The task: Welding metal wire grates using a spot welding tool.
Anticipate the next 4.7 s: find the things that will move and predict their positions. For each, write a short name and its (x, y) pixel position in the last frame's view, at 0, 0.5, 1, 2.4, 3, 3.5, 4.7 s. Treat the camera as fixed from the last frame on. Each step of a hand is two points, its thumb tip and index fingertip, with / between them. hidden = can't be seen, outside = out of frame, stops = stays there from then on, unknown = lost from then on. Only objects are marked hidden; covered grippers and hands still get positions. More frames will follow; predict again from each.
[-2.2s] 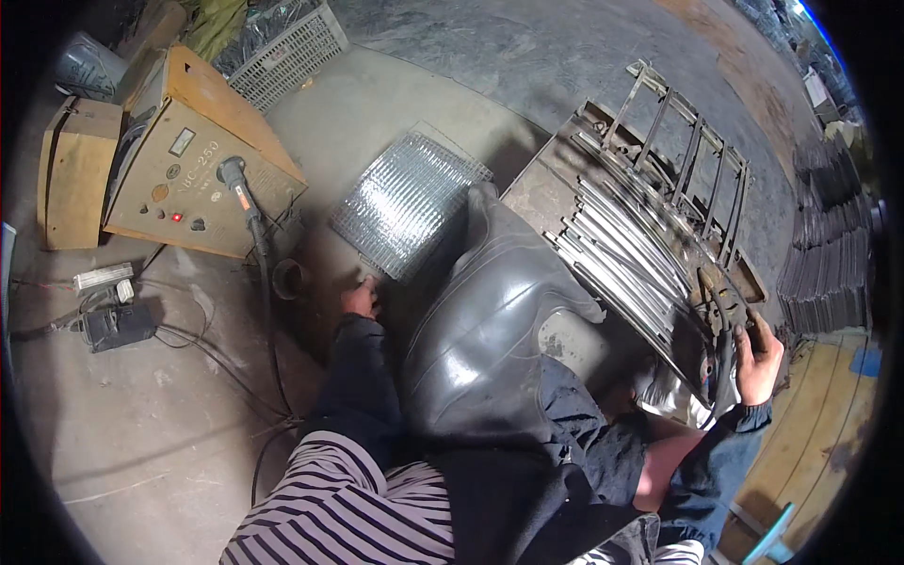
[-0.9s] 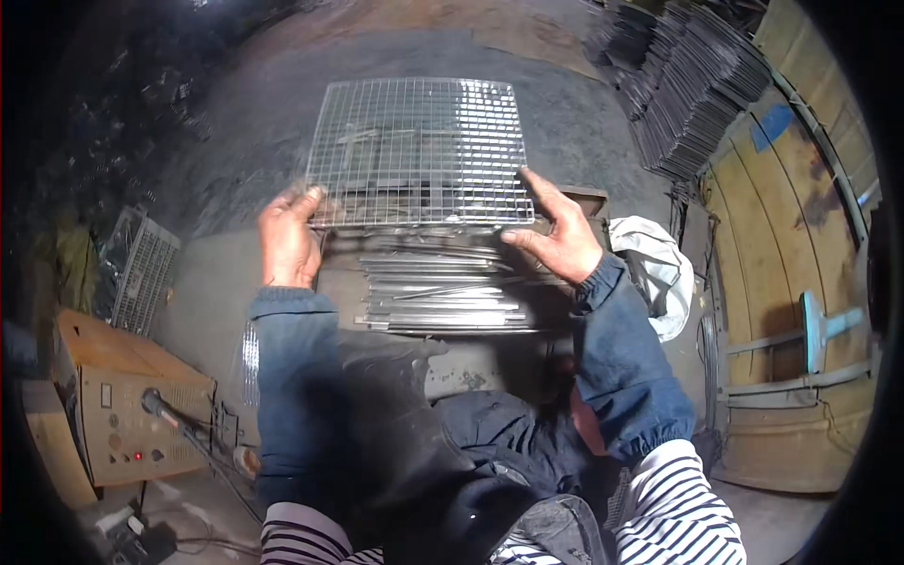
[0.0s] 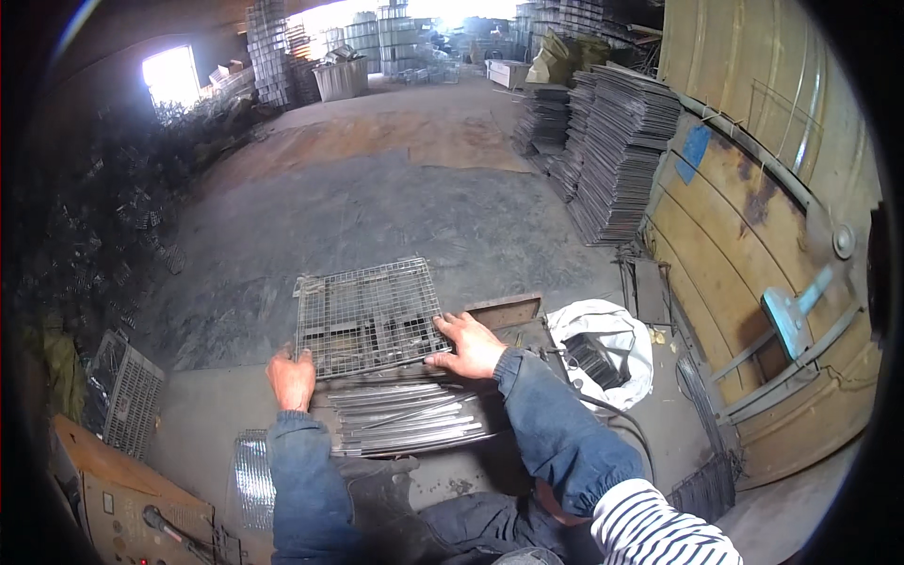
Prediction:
welding torch: hidden hidden hidden (519, 376) (503, 374) (503, 375) (486, 380)
left hand: (304, 351)/(287, 343) (304, 352)/(287, 347) (311, 349)/(294, 344) (406, 357)/(405, 333) stops
right hand: (430, 362)/(440, 316) (431, 358)/(438, 317) (437, 348)/(443, 308) (535, 410)/(539, 388) (515, 399)/(516, 378) (514, 399)/(514, 379) (492, 401)/(493, 379)

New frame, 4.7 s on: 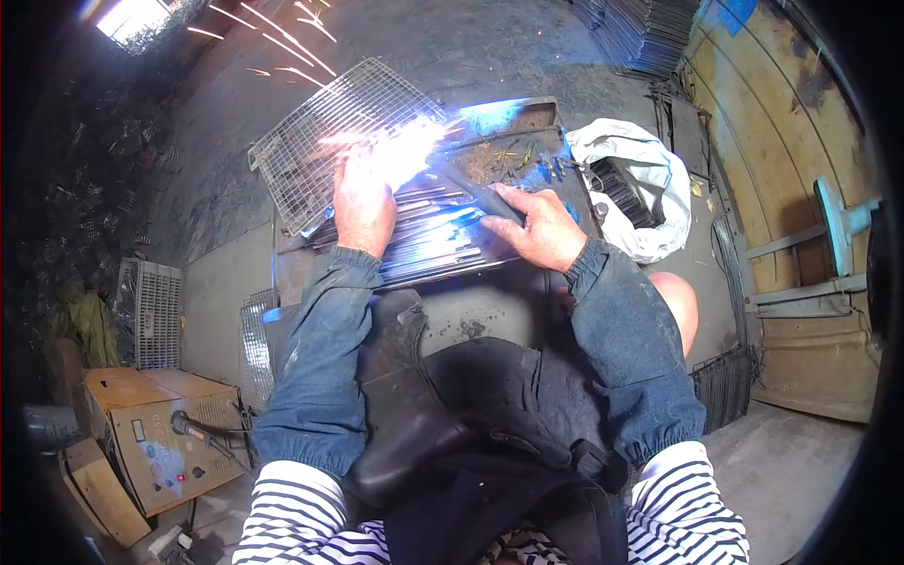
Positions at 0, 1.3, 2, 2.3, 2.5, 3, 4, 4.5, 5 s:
welding torch: (480, 195) (438, 208) (443, 208) (442, 207) (447, 210) (448, 201) (411, 238) stops
left hand: (380, 178)/(378, 147) (345, 196)/(340, 167) (350, 194)/(342, 169) (348, 196)/(343, 168) (346, 203)/(344, 179) (363, 206)/(348, 173) (325, 229)/(319, 196) (335, 232)/(330, 197) (330, 224)/(320, 196)
right hand: (489, 222)/(491, 194) (460, 243)/(460, 208) (464, 241)/(464, 213) (464, 241)/(464, 209) (461, 242)/(460, 212) (469, 239)/(469, 207) (437, 272)/(434, 243) (438, 268)/(435, 237) (441, 269)/(437, 234)

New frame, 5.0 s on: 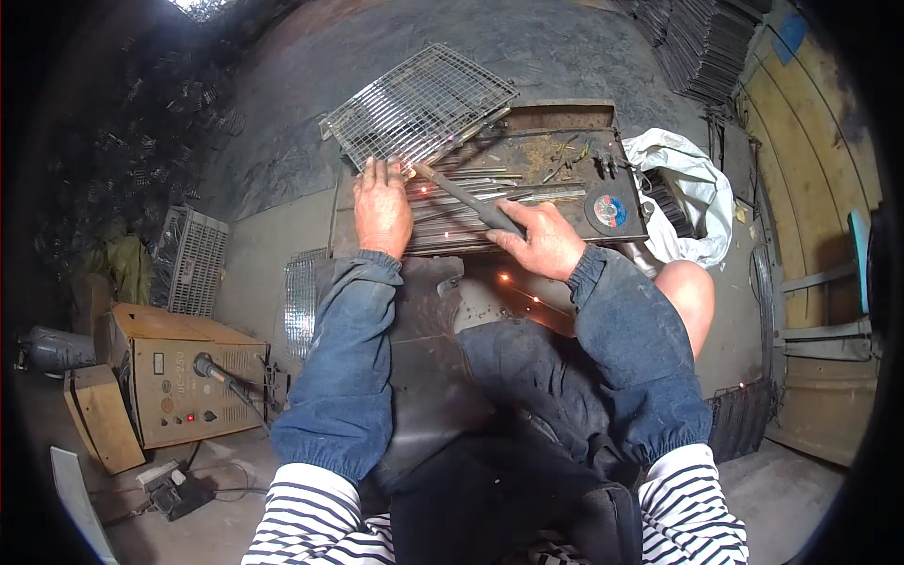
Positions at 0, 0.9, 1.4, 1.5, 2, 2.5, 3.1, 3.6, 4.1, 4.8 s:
wire mesh grate panel: (418, 110) (414, 107) (445, 92) (440, 91) (439, 98) stops
welding torch: (475, 202) (510, 168) (603, 156) (594, 156) (561, 153) (560, 158) (561, 160) stops
metal frame jig: (418, 116) (414, 113) (444, 97) (440, 97) (439, 104) stops
left hand: (394, 186)/(388, 160) (426, 181)/(413, 159) (482, 129)/(474, 111) (487, 133)/(474, 104) (470, 139)/(469, 108) (473, 139)/(472, 111) (468, 140)/(469, 114) (469, 149)/(471, 116) (470, 146)/(472, 111) (470, 153)/(472, 118)
right hand: (496, 238)/(496, 206) (529, 209)/(533, 174) (616, 207)/(624, 178) (607, 205)/(614, 176) (574, 191)/(583, 172) (570, 192)/(583, 174) (575, 198)/(585, 176) (571, 197)/(585, 177) (571, 201)/(584, 177) (569, 204)/(581, 180)

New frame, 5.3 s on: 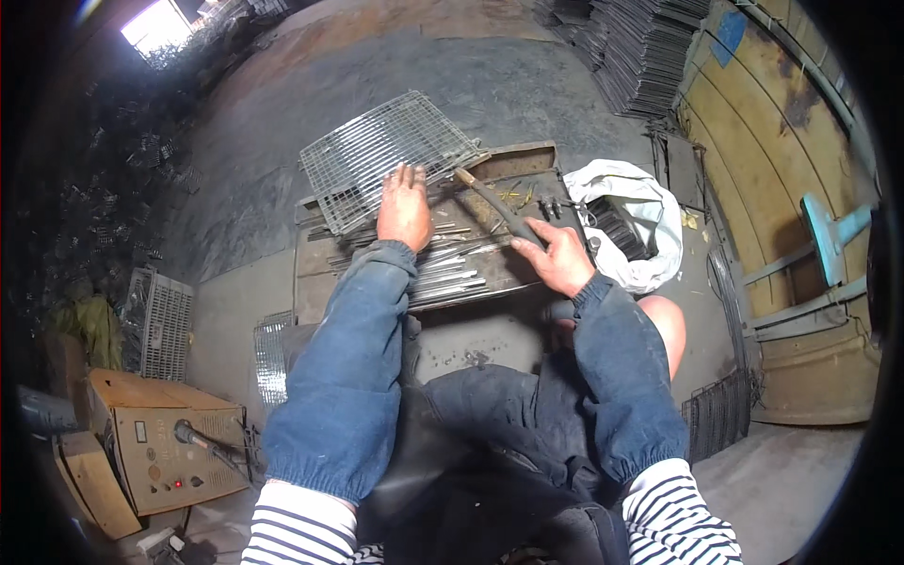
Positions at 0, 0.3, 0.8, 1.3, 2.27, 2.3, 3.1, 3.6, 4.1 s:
welding torch: (503, 210) (501, 213) (498, 209) (495, 207) (474, 225) (474, 225) (452, 234) stops
left hand: (417, 203)/(418, 167) (420, 208)/(421, 171) (417, 210)/(419, 170) (421, 207)/(416, 170) (401, 213)/(393, 189) (402, 216)/(394, 191) (366, 230)/(357, 203) (370, 230)/(361, 202) (372, 238)/(360, 209)
right hand: (516, 243)/(527, 222) (512, 244)/(523, 224) (511, 241)/(520, 219) (508, 242)/(513, 224) (484, 252)/(487, 232) (484, 251)/(486, 231) (469, 268)/(472, 240) (468, 268)/(474, 242) (465, 267)/(463, 250)

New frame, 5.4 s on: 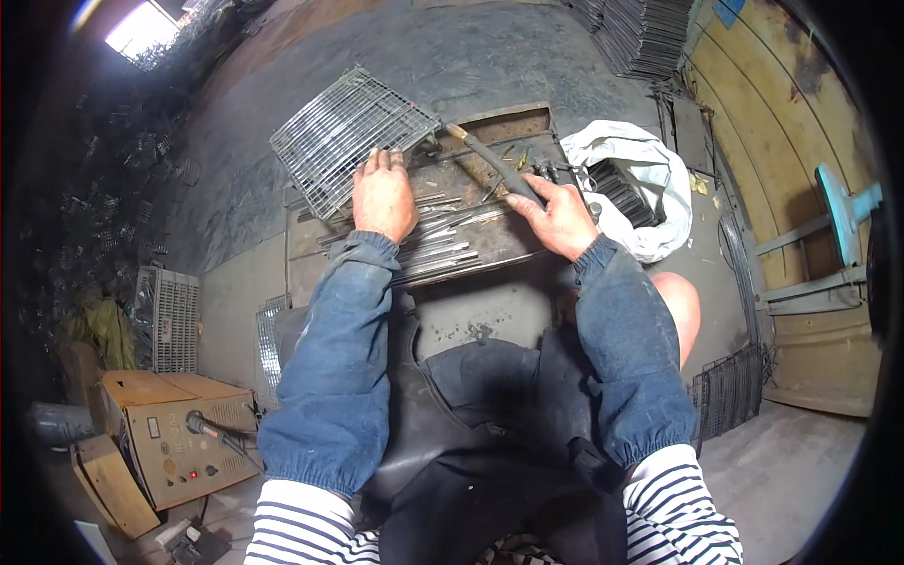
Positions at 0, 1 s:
right hand: (513, 200)/(524, 178) (499, 197)/(503, 181)

